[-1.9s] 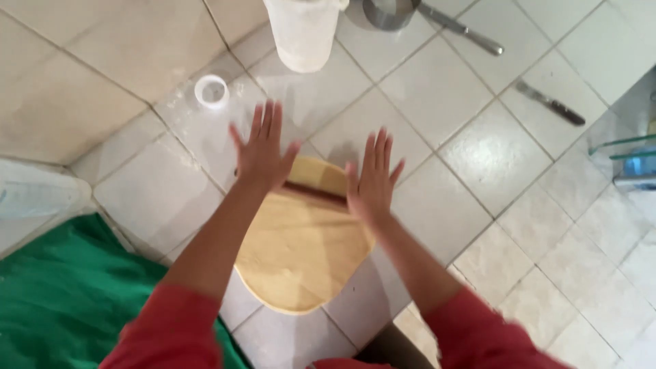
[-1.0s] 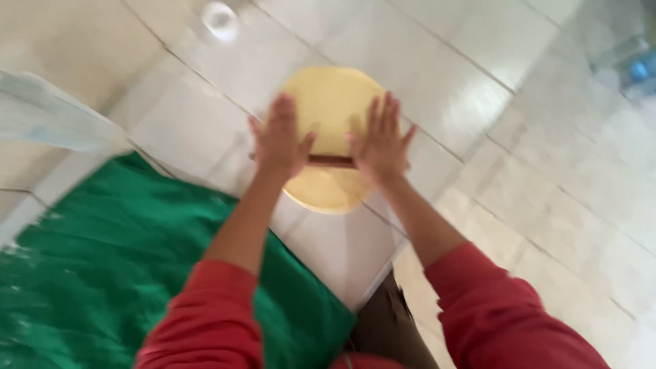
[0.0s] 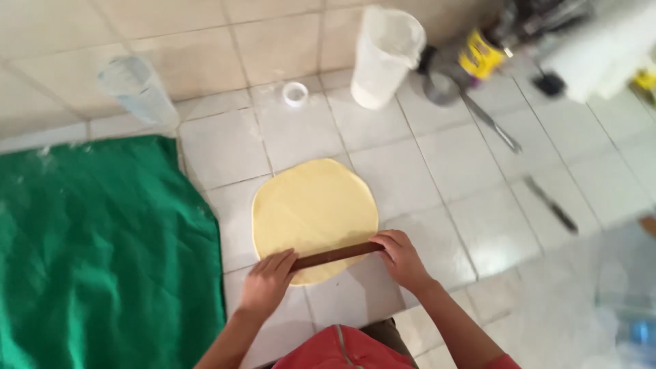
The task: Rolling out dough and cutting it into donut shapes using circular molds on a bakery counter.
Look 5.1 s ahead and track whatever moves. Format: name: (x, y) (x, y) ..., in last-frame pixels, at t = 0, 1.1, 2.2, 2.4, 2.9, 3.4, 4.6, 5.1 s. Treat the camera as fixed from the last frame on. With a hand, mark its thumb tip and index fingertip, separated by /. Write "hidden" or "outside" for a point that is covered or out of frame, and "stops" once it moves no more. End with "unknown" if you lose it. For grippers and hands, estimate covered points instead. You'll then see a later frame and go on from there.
wooden rolling pin: (334, 255) (320, 202) (311, 205) (320, 209) (372, 259) (442, 275) (449, 244) (394, 258)
left hand: (295, 272)/(294, 254) (316, 220)/(264, 217) (318, 229)/(265, 226) (303, 223)/(269, 217) (390, 261)/(349, 246) (386, 195)/(358, 169) (367, 192)/(372, 151) (329, 192)/(325, 156)
right hand: (379, 248)/(371, 235) (334, 181)/(322, 140) (341, 216)/(324, 166) (328, 180)/(316, 148) (403, 246)/(388, 232) (475, 259)/(468, 250) (484, 254)/(489, 242) (433, 262)/(437, 250)

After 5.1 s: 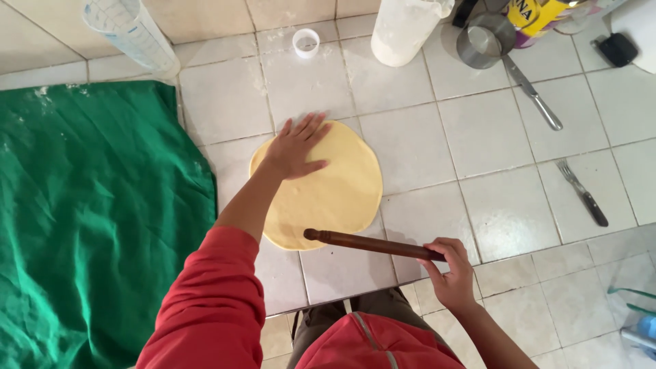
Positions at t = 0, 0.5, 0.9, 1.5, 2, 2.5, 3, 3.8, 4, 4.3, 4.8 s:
wooden rolling pin: (381, 246) (359, 233) (326, 190) (327, 188) (324, 191) (321, 191) (289, 223) (281, 194) (291, 167) (266, 210) (276, 183)
left hand: (326, 164)/(328, 124) (306, 190)/(302, 150) (304, 218)/(288, 185) (382, 192)/(387, 158) (309, 178)/(295, 143) (320, 229)/(292, 192) (257, 235)/(255, 216) (264, 195)/(245, 132) (285, 122)/(259, 69) (242, 226)/(239, 165) (260, 167)/(251, 114)
right hand: (421, 257)/(428, 246) (400, 243)/(406, 232) (370, 198)/(376, 186) (375, 195)/(382, 183) (368, 200)/(375, 188) (360, 205)/(368, 194) (328, 242)/(331, 231) (301, 202)/(350, 179) (331, 140)/(379, 124) (273, 237)/(312, 208) (298, 198)/(337, 176)

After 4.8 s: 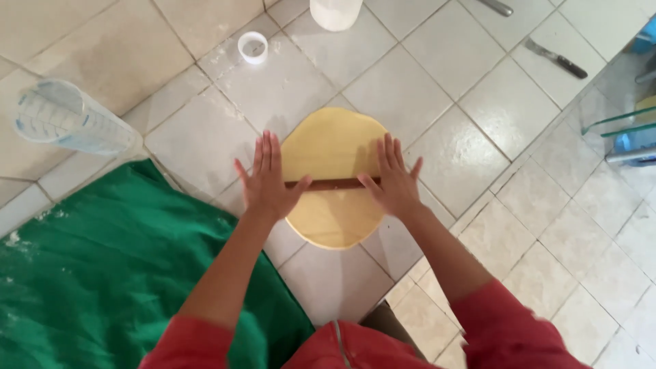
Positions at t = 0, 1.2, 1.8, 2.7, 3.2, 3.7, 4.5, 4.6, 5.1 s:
wooden rolling pin: (332, 184) (328, 158) (323, 142) (340, 210) (337, 219) (384, 237) (378, 158) (358, 154) (378, 162)
left hand: (309, 179)/(272, 135) (303, 163)/(262, 118) (298, 131)/(261, 86) (343, 237)/(301, 187) (318, 193)/(297, 160) (349, 262)/(344, 245) (377, 173)/(327, 190) (323, 166)/(275, 199) (394, 174)/(340, 193)
right hand: (359, 185)/(382, 145) (345, 166)/(377, 120) (334, 138)/(375, 90) (354, 240)/(378, 194) (356, 202)/(370, 168) (429, 222)/(423, 212) (380, 140)/(346, 107) (334, 127)/(300, 89) (394, 153)/(353, 122)

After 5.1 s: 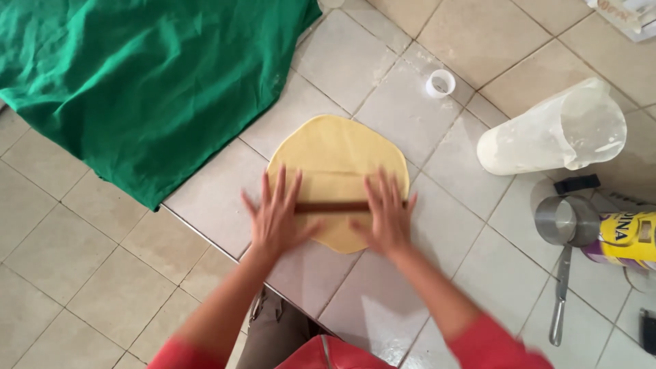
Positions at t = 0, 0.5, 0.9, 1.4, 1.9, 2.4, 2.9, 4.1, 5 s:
wooden rolling pin: (333, 207) (334, 188) (335, 204) (343, 138) (339, 136) (341, 149) (342, 217) (369, 302) (431, 332)
left hand: (324, 225)/(297, 172) (307, 175)/(277, 131) (311, 212)/(288, 161) (333, 100)/(312, 49) (328, 117)/(290, 68) (312, 91)/(308, 65) (341, 250)/(308, 206) (372, 227)/(370, 183) (342, 249)/(340, 203)
right hand: (344, 222)/(367, 177) (362, 169)/(389, 132) (354, 206)/(373, 165) (363, 86)/(380, 56) (339, 108)/(366, 76) (355, 92)/(371, 70) (364, 231)/(385, 195) (418, 363)/(422, 350) (428, 336)/(435, 330)

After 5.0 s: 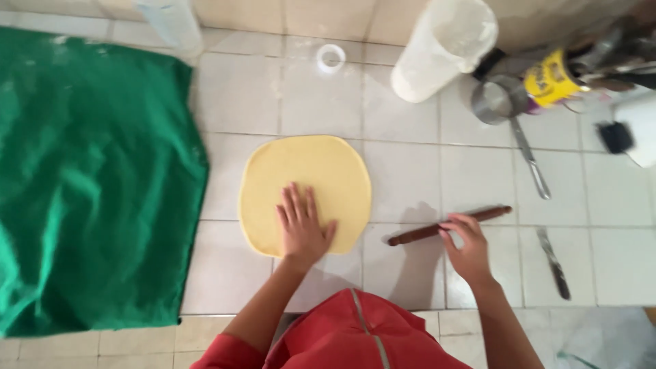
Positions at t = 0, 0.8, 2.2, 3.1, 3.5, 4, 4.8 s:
wooden rolling pin: (449, 225) (432, 159) stops
metal ring cutter: (498, 99) (509, 94) (287, 152) hidden hidden (284, 148) (342, 145)
left hand: (335, 221)/(306, 188) (311, 183)/(284, 153) (239, 168)/(232, 156) (280, 120)/(280, 119) (270, 121)/(271, 120) (226, 112)/(216, 98) (282, 146)/(277, 139)
right hand: (443, 232)/(445, 224) (505, 115)/(526, 56) (268, 181)/(246, 125) (267, 174)/(259, 144) (268, 179)/(259, 151) (271, 166)/(261, 112) (331, 165)/(325, 112)

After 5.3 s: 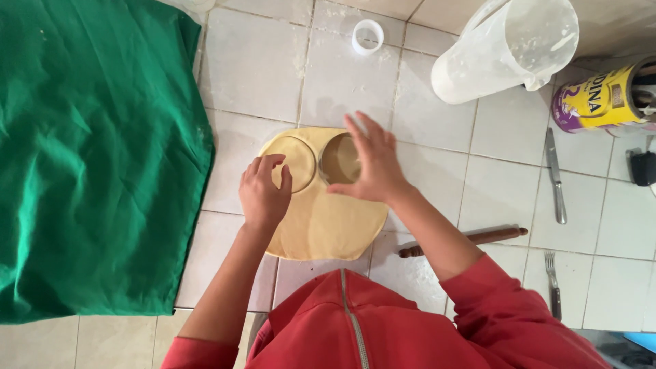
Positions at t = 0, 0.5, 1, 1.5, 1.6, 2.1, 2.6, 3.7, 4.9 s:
metal ring cutter: (344, 162) (346, 163) (340, 162) hidden hidden hidden hidden (357, 171) (370, 232)
left hand: (284, 168)/(281, 159) (336, 122)/(333, 124) (331, 121)/(325, 124) (376, 180)/(369, 134) (375, 183)/(372, 138) (371, 188)/(373, 146) (368, 183)/(373, 144) (325, 190)/(287, 147) (361, 264)/(343, 202)
right hand: (329, 189)/(348, 118) (354, 131)/(350, 125) (349, 123)/(350, 125) (333, 191)/(319, 150) (336, 188)/(320, 152) (334, 184)/(320, 149) (331, 181)/(326, 154) (355, 202)/(342, 147) (379, 262)/(394, 199)

